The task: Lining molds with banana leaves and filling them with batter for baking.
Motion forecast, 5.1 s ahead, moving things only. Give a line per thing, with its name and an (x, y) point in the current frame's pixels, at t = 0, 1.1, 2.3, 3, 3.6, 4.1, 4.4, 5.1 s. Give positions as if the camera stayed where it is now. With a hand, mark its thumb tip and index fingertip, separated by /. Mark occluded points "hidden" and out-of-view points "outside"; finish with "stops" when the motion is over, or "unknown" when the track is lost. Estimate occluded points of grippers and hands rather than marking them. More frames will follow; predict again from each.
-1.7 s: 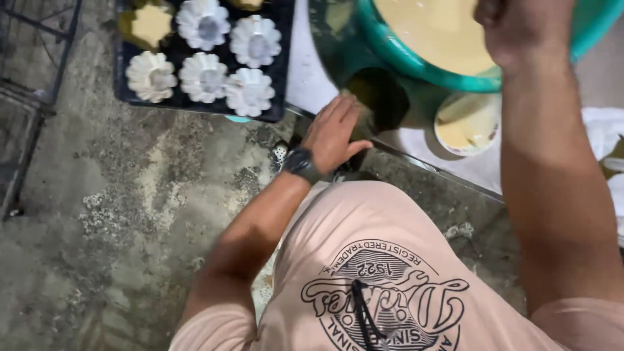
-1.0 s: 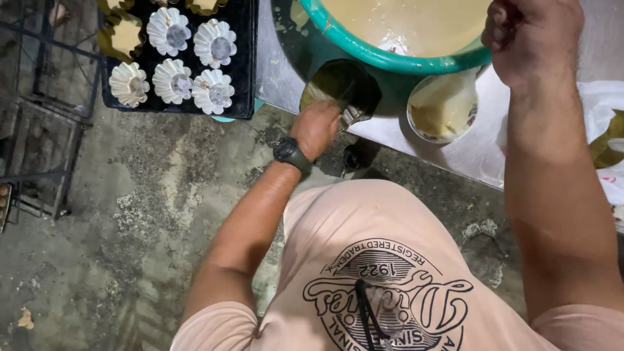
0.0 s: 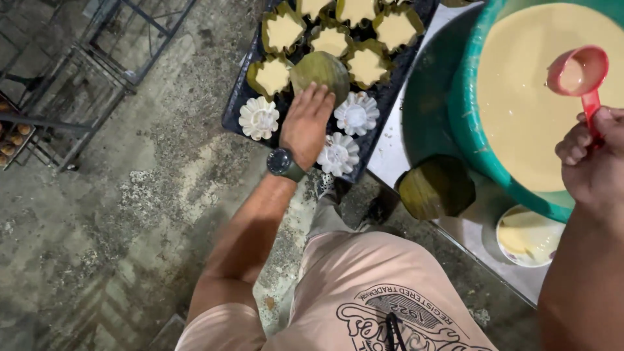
red plastic measuring scoop: (581, 78) (548, 91) (490, 105) (340, 91) (361, 55) (437, 56) hidden hidden
round banana leaf piece: (320, 78) (321, 94) (333, 98) (320, 41) stops
left hand: (315, 113)/(330, 93) (316, 118)/(328, 110) (336, 128)/(321, 110) (336, 137)/(290, 69) (280, 151)/(216, 112) (351, 165)/(349, 143) (407, 196)/(408, 159) (403, 172)/(392, 148)
right hand: (604, 125)/(590, 136) (572, 123)/(568, 127) (520, 126)/(510, 131) (379, 123)/(367, 105) (386, 84)/(386, 77) (436, 59)/(437, 73) unknown

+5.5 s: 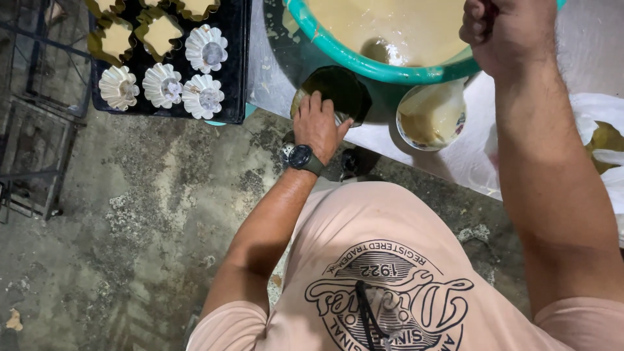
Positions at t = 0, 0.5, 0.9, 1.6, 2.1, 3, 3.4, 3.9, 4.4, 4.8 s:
round banana leaf piece: (331, 96) (331, 96) (331, 96) (327, 120) (330, 110) (336, 94) (336, 94) (336, 94) (332, 93) (328, 97)
left hand: (349, 123)/(329, 104) (344, 124)/(336, 109) (344, 110)/(323, 89) (304, 106)/(299, 101) (344, 144)/(337, 116) (316, 99)/(307, 80) (351, 125)/(338, 96) (348, 122)/(342, 106) (343, 120)/(341, 105) (302, 90)/(301, 75)
right hand: outside/(491, 9) outside/(492, 9) outside/(488, 5) outside/(488, 4) outside/(492, 12) outside/(489, 16) (488, 4)/(482, 15) (492, 2)/(499, 22) stops

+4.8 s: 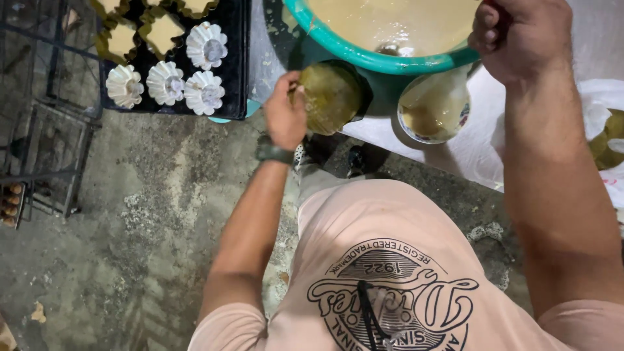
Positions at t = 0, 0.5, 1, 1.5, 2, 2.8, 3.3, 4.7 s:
red plastic measuring scoop: hidden outside outside outside outside outside outside (389, 36)
round banana leaf piece: (327, 98) (331, 98) (267, 87) (239, 80) (225, 94) (226, 98) (225, 104) (235, 107)
left hand: (302, 90)/(300, 76) (345, 136)/(332, 105) (253, 105)/(249, 103) (269, 111)/(269, 87) (244, 96)/(250, 79) (271, 130)/(273, 106) (265, 113)/(264, 92) (267, 119)/(269, 112)
right hand: outside/(498, 13) outside/(482, 9) outside outside outside/(521, 1) outside/(500, 4) outside/(490, 12) (426, 38)/(418, 44)

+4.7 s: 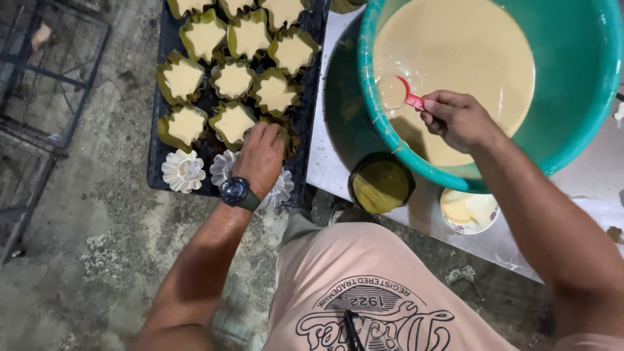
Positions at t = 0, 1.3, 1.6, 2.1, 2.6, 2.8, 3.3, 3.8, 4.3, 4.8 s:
red plastic measuring scoop: (398, 95) (302, 114) (303, 114) (285, 92) hidden hidden hidden hidden hidden hidden
round banana leaf piece: (278, 138) (260, 136) stops
round banana leaf piece: (381, 184) (381, 184) (381, 184) (381, 184) (381, 184) (381, 184) (381, 184) (392, 174) (425, 193) (392, 188)
left hand: (278, 148)/(279, 142) (294, 166)/(221, 122) (301, 163)/(236, 115) (280, 133)/(226, 94) (359, 182)/(348, 150) (352, 175)/(345, 152) (348, 179)/(343, 154) (348, 183)/(342, 163) (341, 158)/(341, 150) (332, 159)/(324, 140)
right hand: (429, 102)/(422, 105) (343, 138)/(335, 131) (344, 137)/(332, 127) (317, 104)/(314, 109) (476, 56)/(482, 76) (498, 79)/(498, 93) (493, 87)/(496, 102) (494, 86)/(498, 100) (500, 87)/(504, 103) (501, 85)/(505, 100)

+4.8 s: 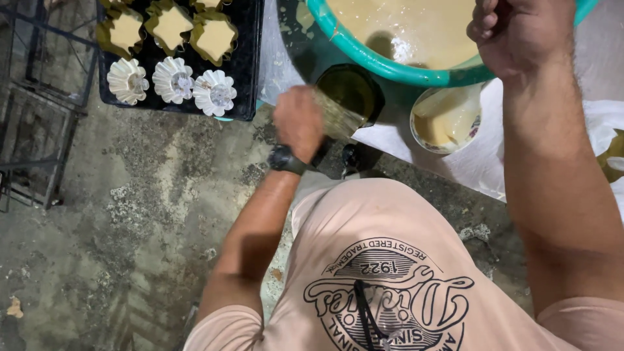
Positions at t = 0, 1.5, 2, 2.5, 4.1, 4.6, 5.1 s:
round banana leaf piece: (333, 113) (56, 151) (103, 144) (109, 151) (166, 139) stops
left hand: (322, 109)/(310, 87) (215, 132)/(208, 107) (206, 120)/(199, 100) (188, 128)/(177, 114) (181, 114)/(172, 119) (219, 137)/(217, 115) (215, 139)/(218, 121)

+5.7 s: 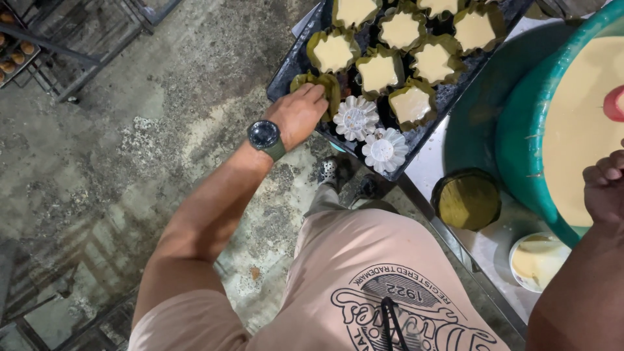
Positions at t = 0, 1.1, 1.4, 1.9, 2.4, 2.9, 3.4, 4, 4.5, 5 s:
red plastic measuring scoop: (615, 104) (556, 95) (540, 93) (510, 119) (515, 94) (349, 86) (354, 67) (359, 65) hidden hidden
round banana leaf piece: (316, 96) (304, 90) (300, 93) (296, 91) (332, 90) stops
left hand: (313, 114)/(324, 104) (299, 102)/(312, 94) (287, 106)/(302, 100) (278, 104)/(290, 96) (336, 123)/(320, 91) (353, 127)/(315, 63) (339, 124)/(321, 69) (310, 154)/(299, 161) (437, 189)/(445, 156) (424, 177)/(432, 156)

